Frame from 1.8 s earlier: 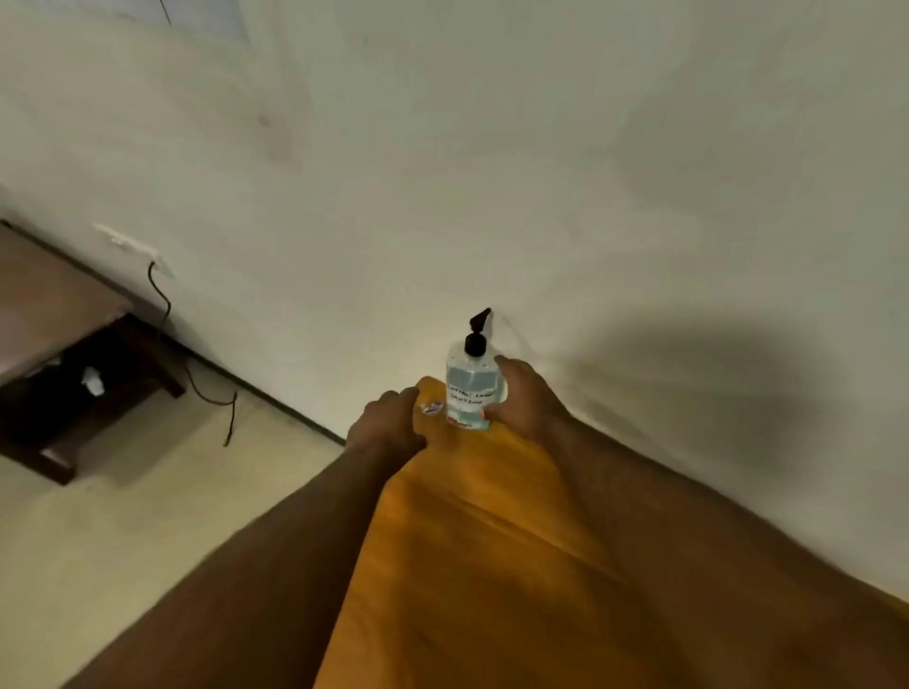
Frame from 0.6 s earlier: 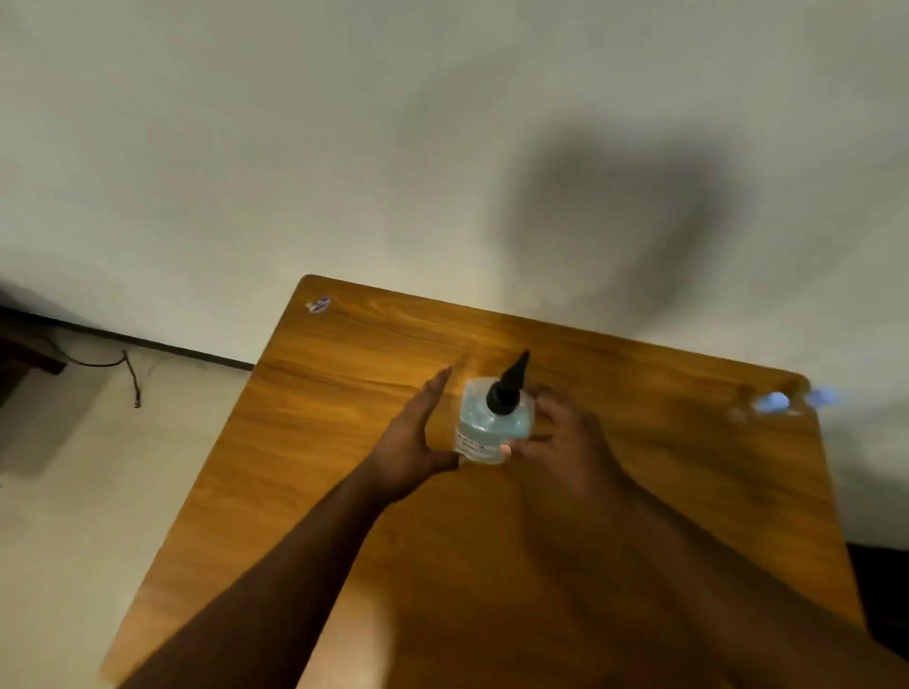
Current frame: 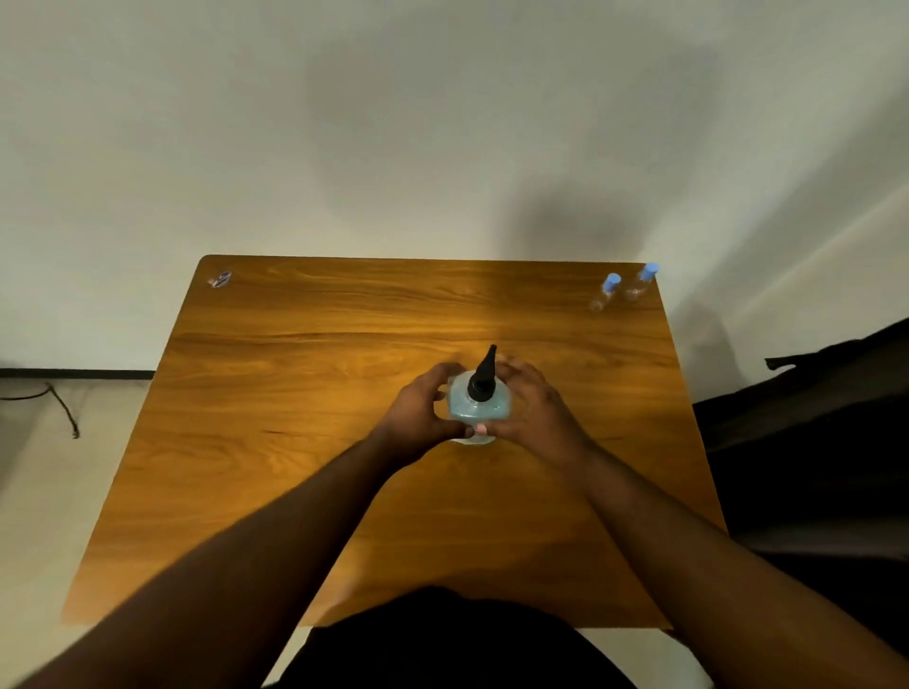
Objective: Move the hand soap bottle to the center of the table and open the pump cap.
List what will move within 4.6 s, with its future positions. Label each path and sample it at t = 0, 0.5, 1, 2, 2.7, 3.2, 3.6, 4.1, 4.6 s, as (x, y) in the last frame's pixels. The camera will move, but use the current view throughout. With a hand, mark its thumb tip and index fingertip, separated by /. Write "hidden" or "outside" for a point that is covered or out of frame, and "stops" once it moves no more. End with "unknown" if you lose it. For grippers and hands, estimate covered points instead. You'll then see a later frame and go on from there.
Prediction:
clear soap bottle with blue liquid: (477, 411) (465, 411) (458, 411) (455, 413) (436, 415) (441, 416) (446, 411) (447, 410) (448, 399)
black pump with white tube: (481, 386) (464, 383) (450, 379) (453, 386) (428, 391) (426, 390) (410, 349) (393, 307) (276, 415)
left hand: (477, 432)/(467, 375) (465, 428)/(469, 361) (462, 428)/(454, 360) (456, 433)/(453, 366) (443, 438)/(441, 372) (444, 437)/(435, 364) (448, 438)/(439, 368) (448, 439)/(429, 359) (299, 483)/(269, 415)
right hand: (478, 427)/(489, 361) (460, 393)/(461, 369) (458, 387)/(461, 357) (446, 396)/(457, 349) (426, 396)/(447, 354) (436, 394)/(436, 353) (432, 352)/(428, 308) (450, 301)/(453, 243) (328, 403)/(305, 407)

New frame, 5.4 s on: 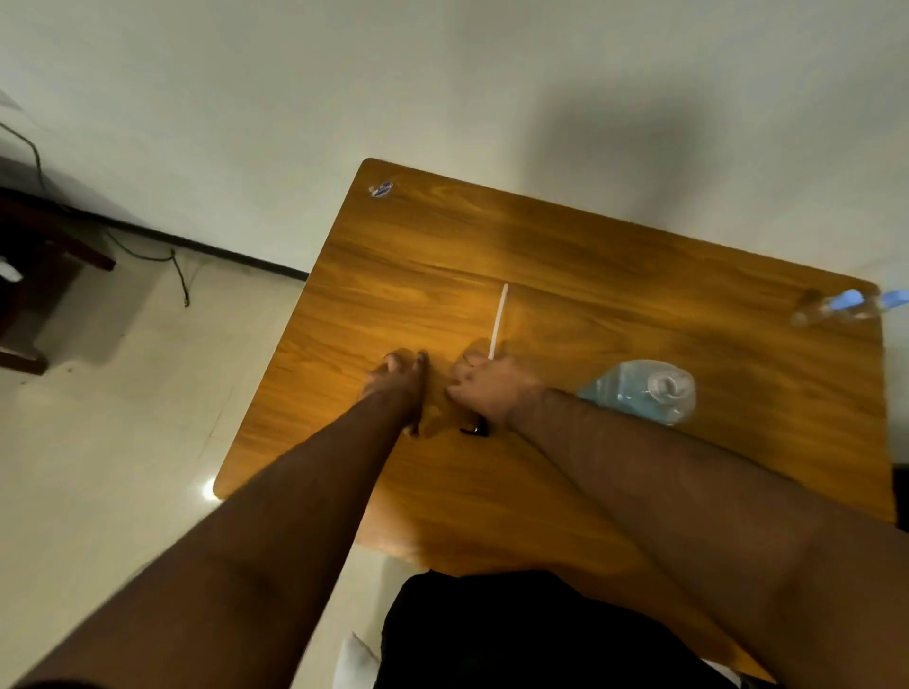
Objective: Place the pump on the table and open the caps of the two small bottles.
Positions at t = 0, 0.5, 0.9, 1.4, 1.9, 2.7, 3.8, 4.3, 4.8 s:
black pump with white tube: (483, 398) (468, 384) stops
small clear bottle: (812, 314) (812, 314) (812, 314) (820, 316) (766, 411) (710, 462) (699, 439) stops
small blue cap: (845, 300) (845, 300) (844, 304) (843, 309) (844, 401) (753, 450) (745, 454) (732, 459) (732, 459)
left hand: (415, 441)/(416, 354) (639, 299)/(627, 232) (771, 367)/(764, 306) (717, 419)/(711, 355) (792, 432)/(782, 387) (731, 483)/(731, 458) (705, 452)/(709, 429) (727, 482)/(714, 400) (789, 400)/(787, 341)
right hand: (475, 395)/(462, 391) (791, 264)/(755, 239) (894, 336)/(874, 314) (847, 324)/(843, 295) (840, 407)/(837, 384) (781, 493)/(768, 418) (743, 462)/(740, 439) (741, 482)/(751, 437) (848, 392)/(856, 373)

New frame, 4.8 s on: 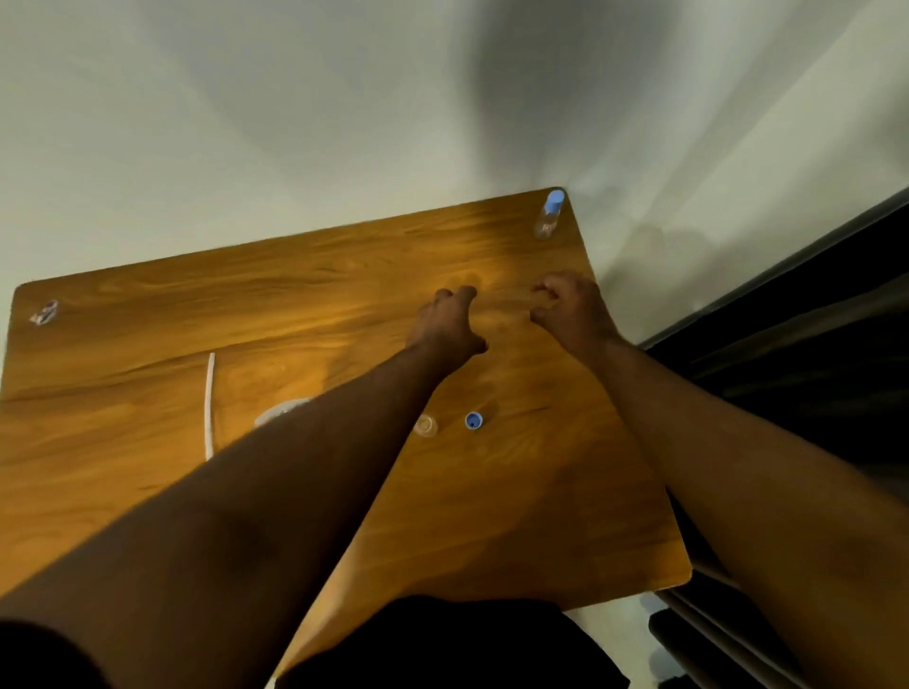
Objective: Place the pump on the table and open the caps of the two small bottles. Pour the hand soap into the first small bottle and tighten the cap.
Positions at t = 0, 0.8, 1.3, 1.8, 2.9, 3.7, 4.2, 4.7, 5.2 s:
clear soap bottle with blue liquid: (284, 411) (284, 411) (284, 411) (284, 411) (284, 411) (284, 411) (284, 411) (306, 435) (276, 439)
small clear bottle: (545, 223) (541, 242) (453, 414) (424, 464) (420, 485) (435, 453) (364, 483) (247, 464) (209, 468)
small blue cap: (554, 202) (555, 226) (464, 403) (415, 499) (385, 519) (474, 469) (416, 543) outside outside
left hand: (487, 342)/(470, 286) (503, 312)/(487, 271) (482, 423)/(479, 395) (454, 488)/(445, 469) (432, 524)/(433, 483) (443, 472)/(438, 432) (377, 510)/(369, 465) (253, 486)/(241, 437) (214, 491)/(194, 434)
right hand: (530, 311)/(534, 289) (547, 232)/(549, 216) (464, 408)/(466, 398) (438, 479)/(418, 465) (466, 463)/(433, 447) (489, 458)/(485, 437) (401, 465)/(399, 436) (298, 479)/(305, 373) (268, 474)/(259, 384)

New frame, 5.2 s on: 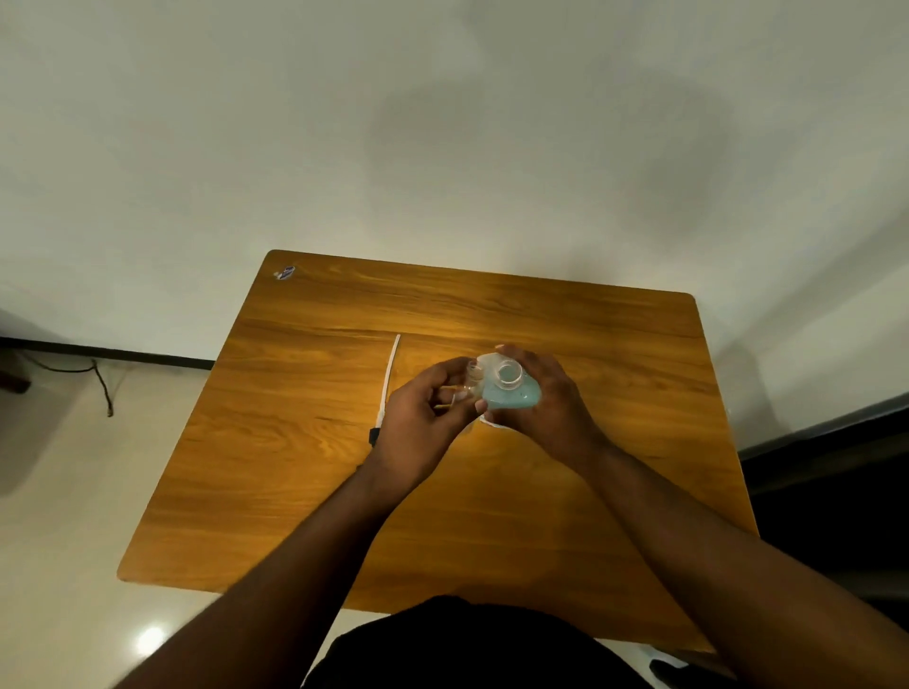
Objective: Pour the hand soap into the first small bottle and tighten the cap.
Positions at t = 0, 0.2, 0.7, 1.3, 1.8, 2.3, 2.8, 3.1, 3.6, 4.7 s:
clear soap bottle with blue liquid: (507, 388) (525, 332) (565, 192) (570, 179) (585, 169) (592, 164) (596, 163) (597, 159) (596, 156) (603, 154)
small clear bottle: (457, 392) (472, 349) (512, 251) (511, 247) (511, 252) (514, 256) (517, 261) (518, 260) (517, 261) (521, 267)
left hand: (480, 401)/(469, 361) (488, 361)/(480, 309) (531, 266)/(525, 199) (528, 256)/(525, 185) (530, 268)/(515, 168) (532, 270)/(526, 178) (531, 280)/(530, 186) stops
right hand: (486, 415)/(502, 347) (503, 369)/(515, 284) (541, 241)/(547, 131) (556, 226)/(544, 134) (569, 226)/(546, 141) (579, 224)/(547, 148) (587, 223)/(547, 153) (592, 216)/(545, 152) stops

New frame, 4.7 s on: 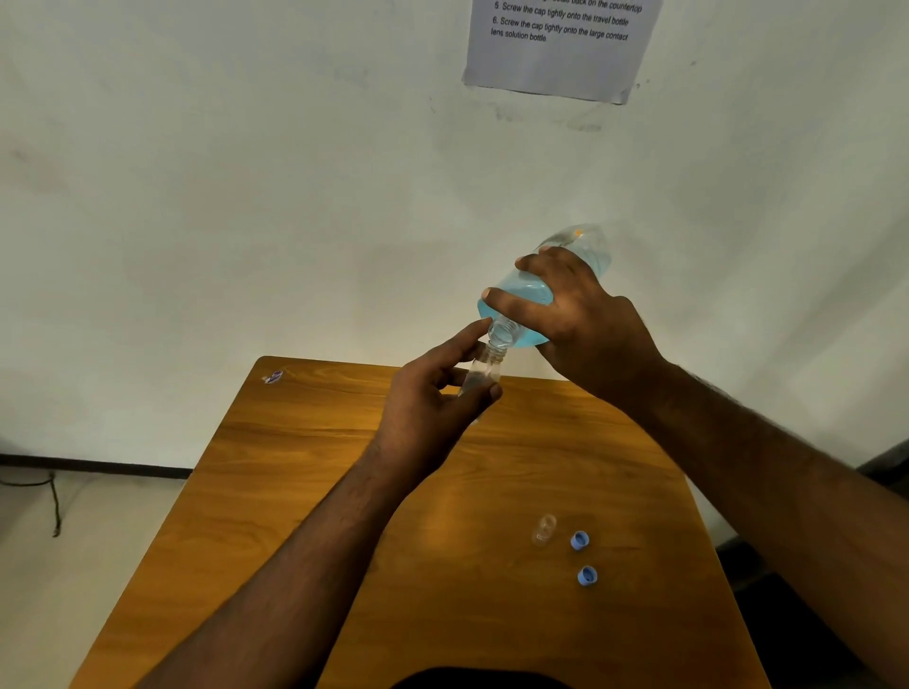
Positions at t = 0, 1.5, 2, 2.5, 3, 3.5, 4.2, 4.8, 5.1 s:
clear soap bottle with blue liquid: (543, 286) (548, 291) (552, 291) (559, 294) (560, 298) (536, 324) (454, 470) (474, 483) (474, 483)
small clear bottle: (484, 372) (489, 378) (492, 378) (497, 380) (498, 381) (495, 379) (438, 453) (460, 458) (509, 474)
left hand: (497, 385)/(485, 314) (502, 386)/(490, 319) (505, 390)/(490, 321) (511, 390)/(497, 320) (512, 391)/(497, 321) (508, 392)/(484, 316) (462, 467)/(425, 401) (474, 470)/(451, 408) (523, 492)/(505, 430)
right hand: (542, 326)/(499, 284) (548, 335)/(506, 290) (548, 333)/(507, 289) (553, 334)/(512, 290) (553, 336)/(512, 293) (527, 357)/(510, 291) (441, 503)/(445, 439) (512, 500)/(512, 442) (591, 548)/(587, 534)

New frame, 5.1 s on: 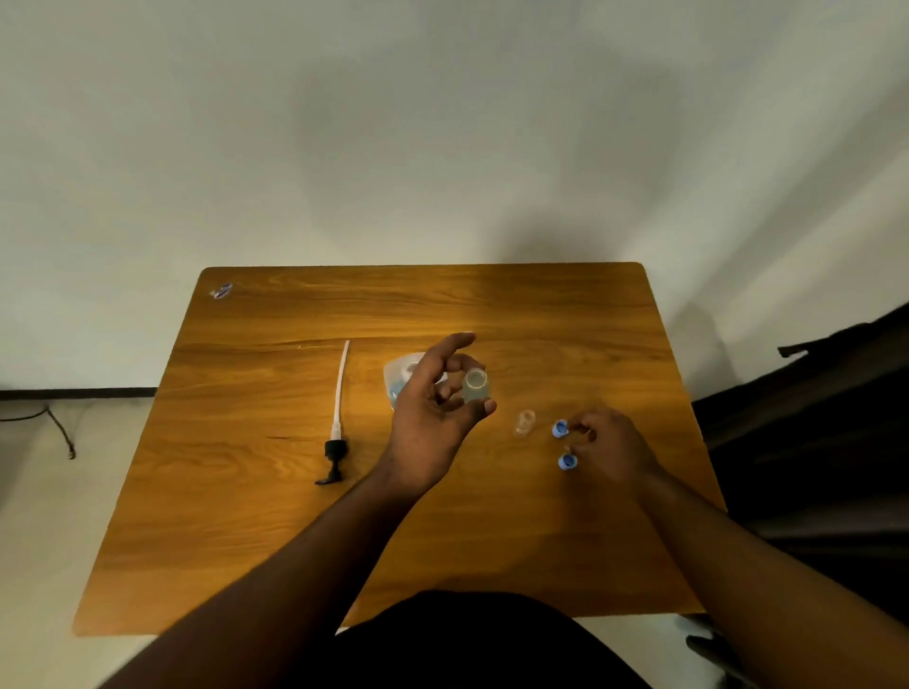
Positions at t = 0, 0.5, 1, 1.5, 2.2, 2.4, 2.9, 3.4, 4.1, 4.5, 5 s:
small clear bottle: (474, 386) (509, 403) (483, 382) (452, 355) (449, 366) (452, 360) (459, 355) (488, 362) (544, 372) (543, 391) (550, 390)
small blue cap: (567, 462) (571, 481) (530, 347) (478, 328) (465, 347) (458, 344) (466, 338) (500, 348) (553, 360) (551, 381) (557, 379)
left hand: (491, 405)/(468, 337) (524, 423)/(517, 383) (498, 399)/(484, 348) (466, 370)/(457, 323) (470, 380)/(462, 325) (470, 372)/(459, 322) (477, 368)/(469, 319) (502, 380)/(504, 336) (531, 402)/(514, 340) (529, 440)/(518, 391) (529, 417)/(519, 396)
right hand: (572, 444)/(569, 430) (571, 479)/(563, 468) (533, 351)/(531, 312) (486, 341)/(477, 302) (440, 359)/(488, 343) (444, 316)/(477, 305) (475, 354)/(457, 327) (500, 359)/(493, 335) (549, 371)/(548, 354) (551, 389)/(548, 379) (555, 386)/(559, 343)

